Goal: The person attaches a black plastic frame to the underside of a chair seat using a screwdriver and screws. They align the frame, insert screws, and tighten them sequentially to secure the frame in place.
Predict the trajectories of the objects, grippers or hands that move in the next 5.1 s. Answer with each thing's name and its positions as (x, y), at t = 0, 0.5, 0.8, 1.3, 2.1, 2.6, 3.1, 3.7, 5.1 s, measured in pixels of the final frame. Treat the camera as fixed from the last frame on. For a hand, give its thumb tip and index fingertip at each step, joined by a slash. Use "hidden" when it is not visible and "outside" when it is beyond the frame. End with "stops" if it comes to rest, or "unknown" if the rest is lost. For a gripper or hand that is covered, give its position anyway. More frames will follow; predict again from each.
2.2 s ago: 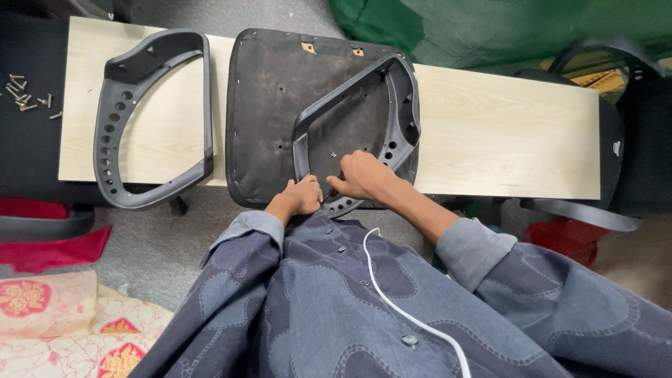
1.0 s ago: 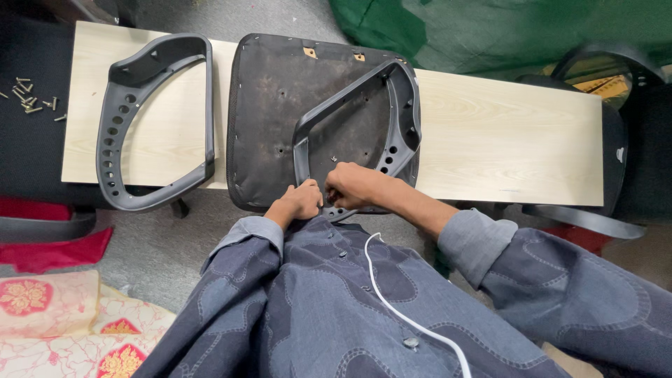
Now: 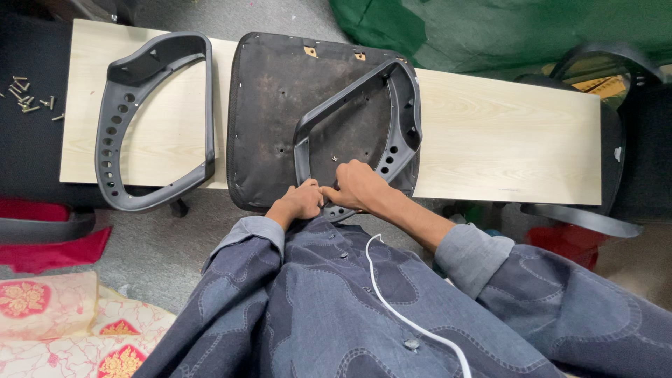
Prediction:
left hand: (314, 211)/(321, 208) (313, 210)/(320, 209) (314, 209)/(321, 208) (313, 210)/(321, 210) (317, 206)/(324, 204) (313, 209)/(322, 209) (314, 209)/(322, 208) (313, 211)/(321, 210) (320, 194)/(325, 183)
right hand: (326, 191)/(350, 189) (328, 192)/(347, 184) (330, 200)/(334, 186) (324, 194)/(341, 189) (321, 194)/(346, 185) (333, 201)/(348, 199) (340, 199)/(333, 193) (331, 204)/(336, 189) (321, 194)/(337, 186)

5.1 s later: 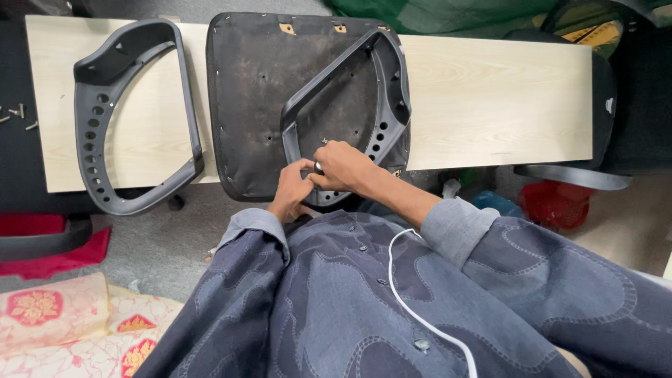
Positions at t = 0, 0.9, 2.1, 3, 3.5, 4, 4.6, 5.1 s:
black plastic armrest frame: (387, 113) (379, 117) (387, 116) (377, 132) stops
red and black screwdriver: (318, 167) (302, 171) (382, 158) (391, 198) (385, 198) stops
left hand: (311, 176)/(316, 164) (294, 192)/(299, 191) (321, 176)/(316, 189) (319, 158)/(308, 174) (318, 158)/(305, 172) (317, 154)/(290, 163) stops
right hand: (312, 178)/(328, 167) (305, 182)/(305, 169) (384, 164)/(390, 143) (401, 184)/(421, 208) (401, 214)/(380, 188) (388, 197)/(384, 210) (392, 208)/(380, 185) (395, 215)/(376, 183)

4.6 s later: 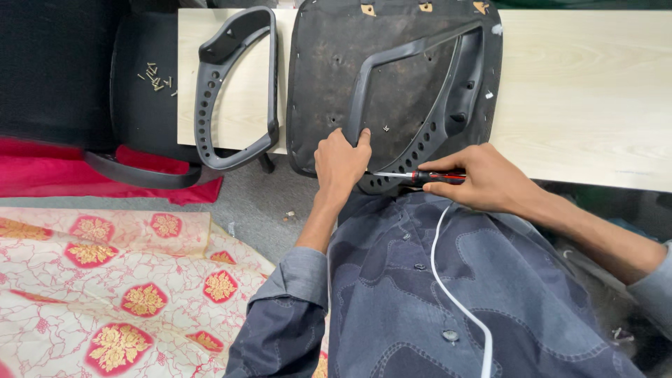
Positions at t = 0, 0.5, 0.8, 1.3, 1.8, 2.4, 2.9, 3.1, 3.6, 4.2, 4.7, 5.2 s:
black plastic armrest frame: (438, 116) (436, 117) (435, 117) (431, 120) (399, 119) (354, 105) (356, 111) (357, 113) (357, 112) (357, 107) stops
red and black screwdriver: (422, 176) (420, 178) (418, 180) (428, 179) (416, 170) (385, 169) (376, 167) (377, 167) (380, 167) (382, 166) (385, 163) (386, 160)
left hand: (366, 131)/(347, 139) (367, 134)/(346, 142) (364, 137)/(347, 146) (374, 133)/(359, 145) (356, 131)/(349, 146) (318, 137)/(308, 152) (303, 125)/(303, 150) (290, 126)/(302, 146) (297, 128)/(306, 150) stops
right hand: (431, 191)/(426, 170) (426, 196)/(418, 165) (433, 197)/(423, 172) (436, 196)/(429, 174) (434, 186)/(413, 160) (397, 178)/(390, 159) (391, 172)/(383, 162) (385, 157)/(378, 165) (393, 181)/(379, 155) (396, 165)/(389, 158) (396, 175)/(381, 152) (401, 165)/(391, 153)

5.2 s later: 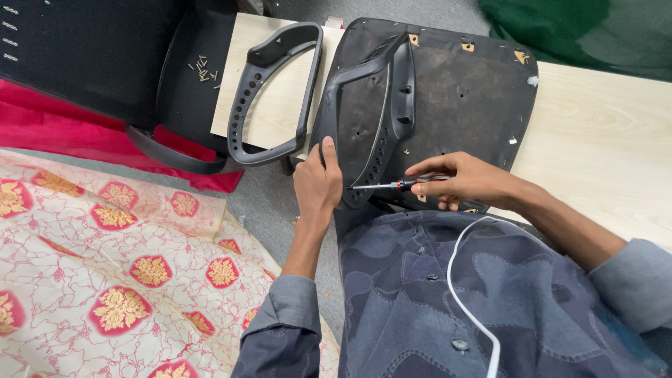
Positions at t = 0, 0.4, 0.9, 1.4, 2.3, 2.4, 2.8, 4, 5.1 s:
black plastic armrest frame: (387, 125) (385, 125) (387, 128) (387, 127) (386, 125) (388, 125) (390, 127) (420, 126) (418, 121)
red and black screwdriver: (406, 184) (407, 182) (404, 186) (402, 183) (403, 184) (405, 187) (404, 189) (422, 200) (422, 198)
left hand: (328, 138)/(332, 159) (338, 140)/(333, 160) (336, 142)/(330, 161) (335, 144)/(332, 164) (337, 141)/(330, 157) (338, 142)/(328, 156) (351, 147)/(340, 140) (344, 163)/(346, 139) (338, 178)/(338, 144)
right hand: (420, 190)/(412, 178) (423, 193)/(405, 177) (414, 189)/(408, 187) (419, 194)/(404, 176) (412, 199)/(397, 177) (409, 200)/(398, 180) (403, 197)/(398, 189) (424, 187)/(424, 194) (436, 212)/(419, 177)

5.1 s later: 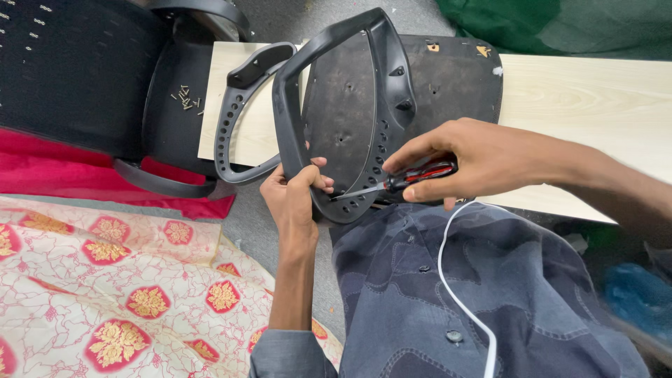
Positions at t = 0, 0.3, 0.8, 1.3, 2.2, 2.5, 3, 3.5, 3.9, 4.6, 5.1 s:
black plastic armrest frame: (384, 112) (377, 114) (372, 120) (363, 117) (368, 120) (376, 118) (374, 124) (361, 131) (369, 129) (375, 128) (378, 125)
red and black screwdriver: (396, 183) (390, 184) (391, 182) (385, 191) (390, 205) (395, 194) (394, 201) (391, 195) (393, 193) (395, 203) (391, 204)
left hand: (315, 175)/(312, 145) (315, 171)/(310, 143) (318, 167)/(322, 157) (315, 169)/(318, 159) (322, 173)/(325, 164) (314, 170)/(317, 154) (322, 175)/(326, 166) stops
right hand: (410, 192)/(392, 164) (420, 193)/(378, 176) (399, 194)/(372, 160) (394, 202)/(384, 187) (397, 222)/(384, 210) (412, 205)/(384, 183) (395, 209)/(404, 224) (405, 208)/(388, 185) (409, 214)/(399, 189) (407, 206)/(391, 202) (418, 221)/(380, 191)

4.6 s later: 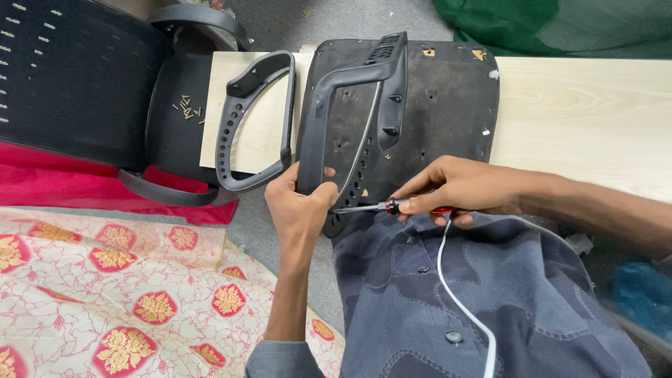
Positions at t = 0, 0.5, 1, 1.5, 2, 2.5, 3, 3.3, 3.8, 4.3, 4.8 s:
black plastic armrest frame: (373, 132) (375, 129) (373, 130) (377, 129) (380, 126) (386, 110) stops
red and black screwdriver: (395, 206) (390, 208) (393, 205) (397, 202) (406, 188) (424, 156) (428, 164) (418, 169) stops
small metal screw: (387, 156) (387, 156) (387, 156) (387, 156) (387, 156) (387, 156) (387, 156) (387, 156) (387, 156) (387, 156) (322, 125)
left hand: (326, 187)/(328, 173) (323, 183)/(327, 171) (325, 182)/(326, 169) (325, 181)/(329, 169) (316, 187)/(320, 170) (324, 193)/(323, 170) (352, 200)/(360, 194) (364, 194)/(336, 203) (373, 171)/(372, 168) (376, 165)/(374, 166) (370, 170)/(372, 170)
right hand: (407, 209)/(391, 205) (417, 224)/(379, 195) (401, 198)/(394, 201) (415, 220)/(388, 191) (413, 205)/(410, 196) (421, 167)/(423, 171) (428, 174)/(431, 164) (418, 178)/(423, 169) (421, 177)/(430, 172) stops

